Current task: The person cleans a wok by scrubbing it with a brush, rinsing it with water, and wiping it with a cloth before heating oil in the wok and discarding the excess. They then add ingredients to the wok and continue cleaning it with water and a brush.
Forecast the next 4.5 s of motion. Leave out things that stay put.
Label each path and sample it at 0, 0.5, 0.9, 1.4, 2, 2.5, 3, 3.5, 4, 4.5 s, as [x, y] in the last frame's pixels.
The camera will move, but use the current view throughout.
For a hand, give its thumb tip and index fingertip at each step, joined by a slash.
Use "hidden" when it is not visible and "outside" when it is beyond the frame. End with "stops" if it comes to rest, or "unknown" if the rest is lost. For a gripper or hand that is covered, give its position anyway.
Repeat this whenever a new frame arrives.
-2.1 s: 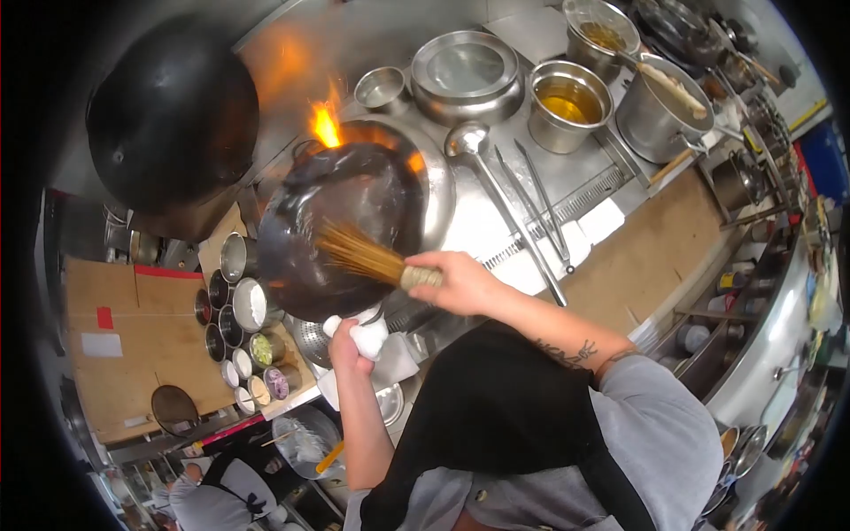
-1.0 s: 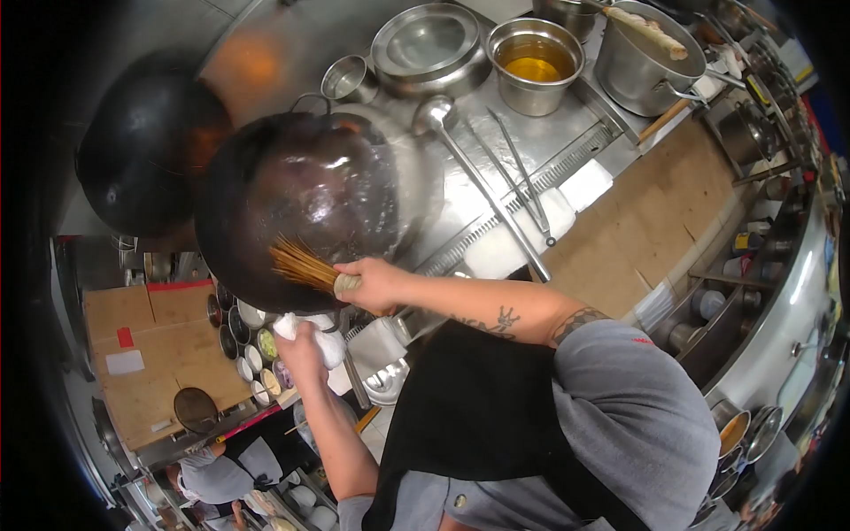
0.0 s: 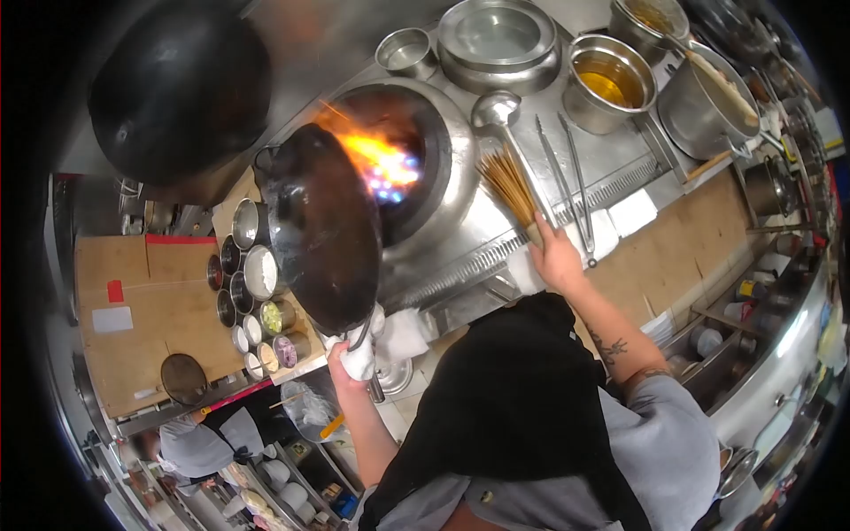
dark wok with loop handles: [319, 228] [321, 227] [325, 227] [320, 223] [339, 202] [341, 186] [334, 193] [329, 200] [333, 197] [335, 194]
bamboo wok brush: [515, 199] [522, 219] stops
long steel ladle: [523, 167] [527, 174] [538, 171] [549, 115] [554, 84] [528, 56] [519, 64] [469, 227] [497, 63] [519, 51]
crumpled white cloth: [357, 354] [356, 356] [354, 356] [354, 352] [383, 329] [396, 272] [400, 321] [401, 269] [397, 285] [387, 345]
left hand: [344, 342]/[359, 330] [343, 342]/[360, 331] [340, 341]/[354, 331] [341, 337]/[356, 326] [363, 317]/[371, 306] [380, 259]/[383, 255] [382, 317]/[398, 302] [370, 254]/[389, 251] [381, 272]/[391, 263] [374, 344]/[382, 328]
right hand: [534, 247]/[541, 214] [569, 265]/[573, 254] [570, 262]/[577, 251] [554, 198]/[555, 190] [562, 138]/[568, 121] [517, 53]/[527, 52] [551, 66]/[513, 76] [536, 335]/[506, 299] [518, 131]/[512, 111] [519, 42]/[526, 40]

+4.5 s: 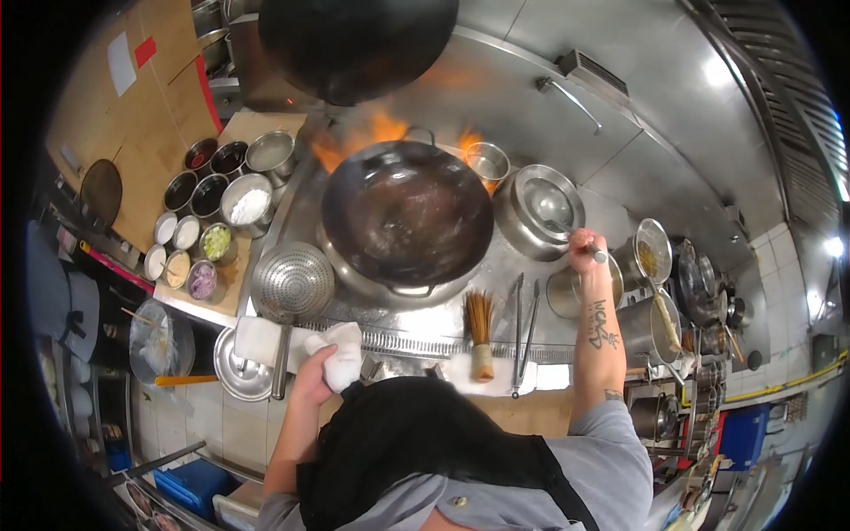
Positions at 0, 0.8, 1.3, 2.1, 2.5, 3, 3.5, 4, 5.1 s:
dark wok with loop handles: [406, 215] [400, 217] [406, 215] [406, 215] [401, 214] [400, 211] [401, 212] [405, 211] [386, 232]
bamboo wok brush: [479, 335] [479, 335] [479, 335] [476, 333] [494, 229] [378, 199] [382, 236] [367, 227] [500, 311]
long steel ladle: [571, 234] [535, 275] [534, 307] [505, 325] stops
crumpled white cloth: [340, 354] [402, 301] [338, 359] [395, 315] [408, 307] [409, 298] [408, 297] [398, 303] [355, 331]
left hand: [332, 345]/[343, 338] [403, 283]/[404, 290] [324, 344]/[338, 339] [379, 285]/[402, 295] [404, 285]/[406, 286] [402, 281]/[391, 285] [398, 283]/[393, 282] [397, 283]/[397, 283] [358, 311]/[360, 307]
right hand: [582, 231]/[588, 234] [584, 322]/[548, 305] [516, 363]/[531, 342] [471, 360]/[489, 340] [515, 278]/[519, 245] [378, 211]/[381, 204] [389, 240]/[388, 235] [379, 234]/[380, 229] [512, 346]/[518, 331]

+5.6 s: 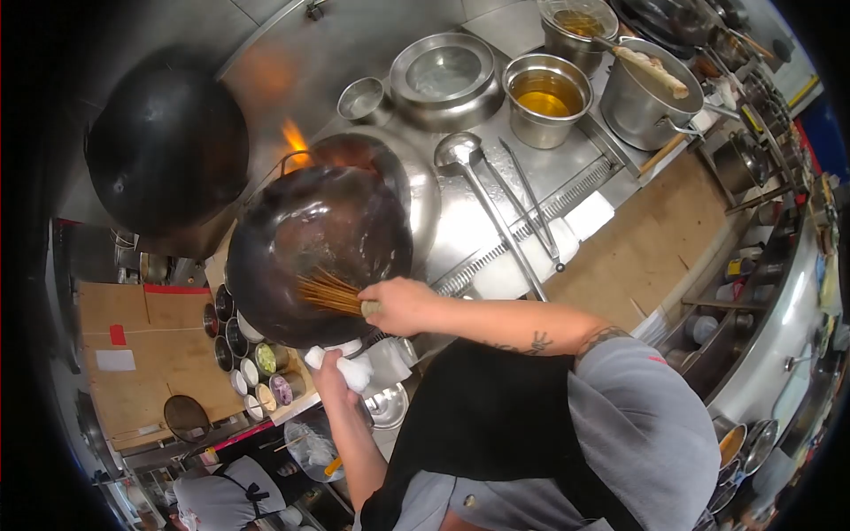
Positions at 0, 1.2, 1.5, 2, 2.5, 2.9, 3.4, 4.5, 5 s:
dark wok with loop handles: [320, 256] [330, 238] [328, 224] [329, 220] stops
bamboo wok brush: [345, 299] [449, 202] [476, 238] stops
long steel ladle: [494, 215] [494, 215] [494, 215] [488, 173] [454, 100] [404, 91] [401, 215] [389, 51] [452, 97]
crumpled white cloth: [348, 368] [353, 349] [352, 312] [352, 349] [372, 389] [356, 322] [371, 300] [375, 399] [370, 388]
left hand: [336, 351]/[333, 343] [341, 334]/[349, 321] [340, 297]/[348, 288] [332, 344]/[346, 331] [353, 393]/[363, 377] [327, 313]/[341, 304] [349, 289]/[357, 282] [360, 405]/[365, 386] [358, 397]/[362, 377]
right hand: [374, 319]/[366, 296] [466, 245]/[466, 206] [510, 273]/[514, 258] [512, 252]/[518, 249] [445, 109]/[448, 111] [415, 85]/[389, 106] [450, 260]/[416, 263] [373, 53]/[379, 50] [450, 111]/[459, 119]

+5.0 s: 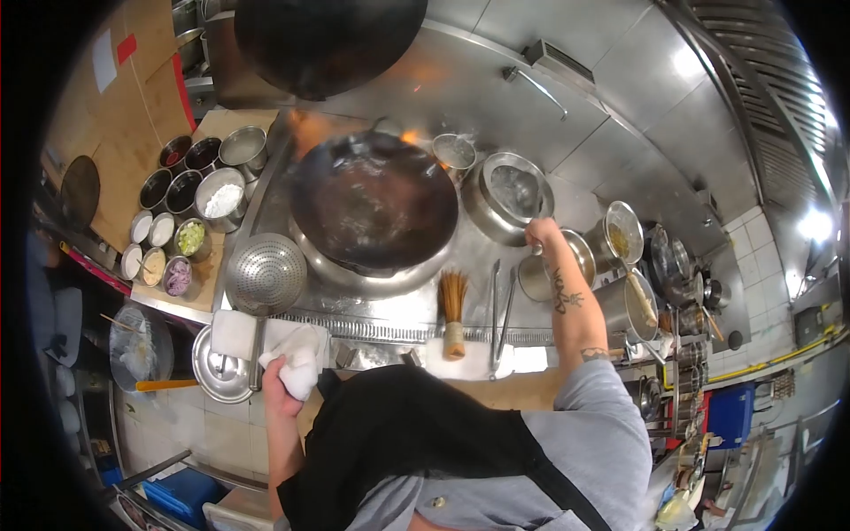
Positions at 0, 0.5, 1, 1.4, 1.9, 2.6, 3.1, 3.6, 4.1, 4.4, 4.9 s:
long steel ladle: [529, 219] [543, 208] [500, 220] [457, 244] [519, 211] [536, 159] [516, 195] [529, 134] [505, 211] [513, 194] [525, 157]
crumpled white cloth: [300, 358] [329, 342] [332, 344] [325, 346] [309, 349] [302, 357] [294, 355] [289, 365] [280, 368] [292, 362] [292, 371]
left hand: [284, 357]/[297, 343] [315, 339]/[327, 329] [321, 333]/[340, 324] [313, 334]/[328, 326] [298, 344]/[312, 332] [288, 357]/[299, 342] [281, 353]/[290, 338] [275, 361]/[284, 345] [266, 368]/[277, 355] [274, 361]/[286, 348] [278, 369]/[286, 354]
right hand: [529, 228]/[528, 238] [572, 206]/[554, 207] [587, 258]/[542, 247] [526, 318]/[512, 298] [523, 223]/[521, 228] [537, 165]/[543, 166] [526, 189]/[534, 192] [548, 126]/[556, 132] [515, 224]/[516, 229] [536, 188]/[541, 194] [547, 145]/[553, 149]

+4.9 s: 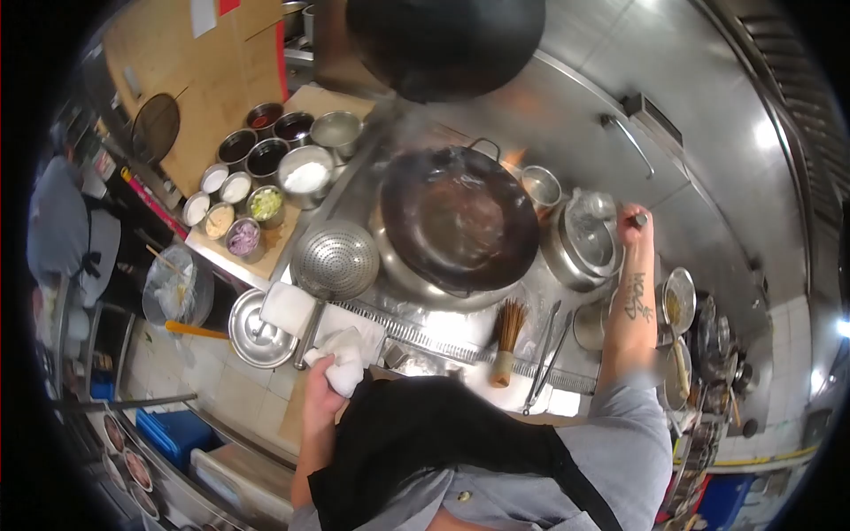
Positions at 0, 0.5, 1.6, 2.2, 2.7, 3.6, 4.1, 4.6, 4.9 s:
dark wok with loop handles: [458, 219] [458, 219] [458, 219] [458, 219] [459, 217] [460, 218] [444, 233] [443, 232] [467, 226]
bamboo wok brush: [507, 342] [507, 342] [507, 342] [507, 342] [505, 337] [445, 196] [459, 259] [450, 284] [461, 284]
long steel ladle: [616, 214] [615, 242] [605, 298] [539, 360] [529, 348] stops
crumpled white cloth: [344, 361] [367, 342] [380, 345] [393, 341] [445, 300] [447, 298] [417, 322] [406, 333] [428, 335]
left hand: [331, 356]/[342, 343] [356, 338]/[367, 330] [371, 339]/[380, 332] [387, 330]/[395, 328] [451, 279]/[453, 285] [448, 284]/[439, 280] [415, 302]/[414, 297] [409, 310]/[401, 293] [429, 307]/[425, 289]
right hand: [635, 204]/[639, 210] [609, 261]/[604, 263] [623, 327]/[606, 310] [510, 414]/[529, 399] [492, 365]/[510, 350] [445, 205]/[451, 197] [475, 297]/[479, 278] [461, 318]/[461, 298] [473, 315]/[470, 298]

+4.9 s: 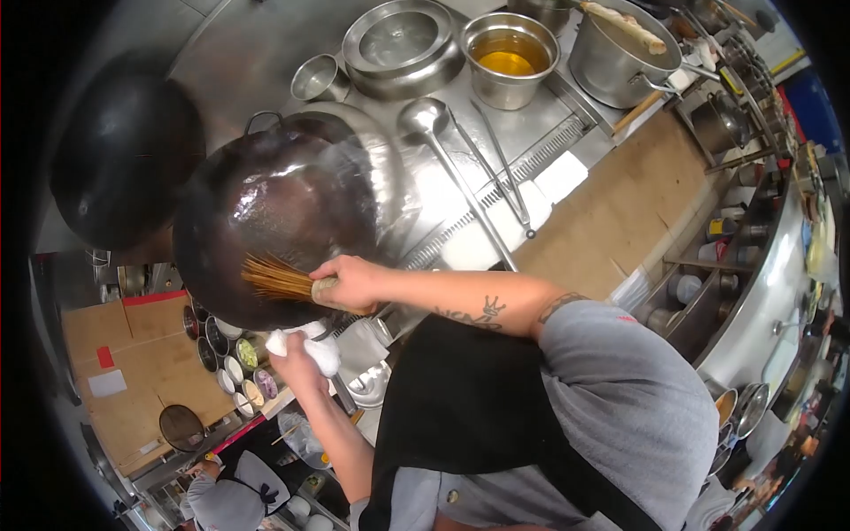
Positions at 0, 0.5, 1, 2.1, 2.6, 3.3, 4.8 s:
dark wok with loop handles: [276, 223] [266, 213] [285, 227] [286, 202] stops
bamboo wok brush: [297, 284] [289, 292] [391, 162] [433, 213] stops
long steel ladle: [461, 185] [461, 185] [461, 185] outside [400, 23] [383, 24] [367, 17]
crumpled white cloth: [316, 352] [298, 352] [327, 334] [399, 311] [400, 307] [392, 308] [392, 308]
left hand: [298, 333]/[287, 323] [286, 339]/[264, 328] [307, 324]/[307, 318] [400, 309]/[391, 293] [404, 322]/[381, 304] [371, 343]/[357, 335] [365, 402]/[364, 399]
right hand: [321, 297]/[317, 278] [318, 296]/[308, 286] [414, 206]/[411, 167] [422, 45]/[434, 40] [388, 56]/[389, 63] [369, 1]/[364, 9] outside

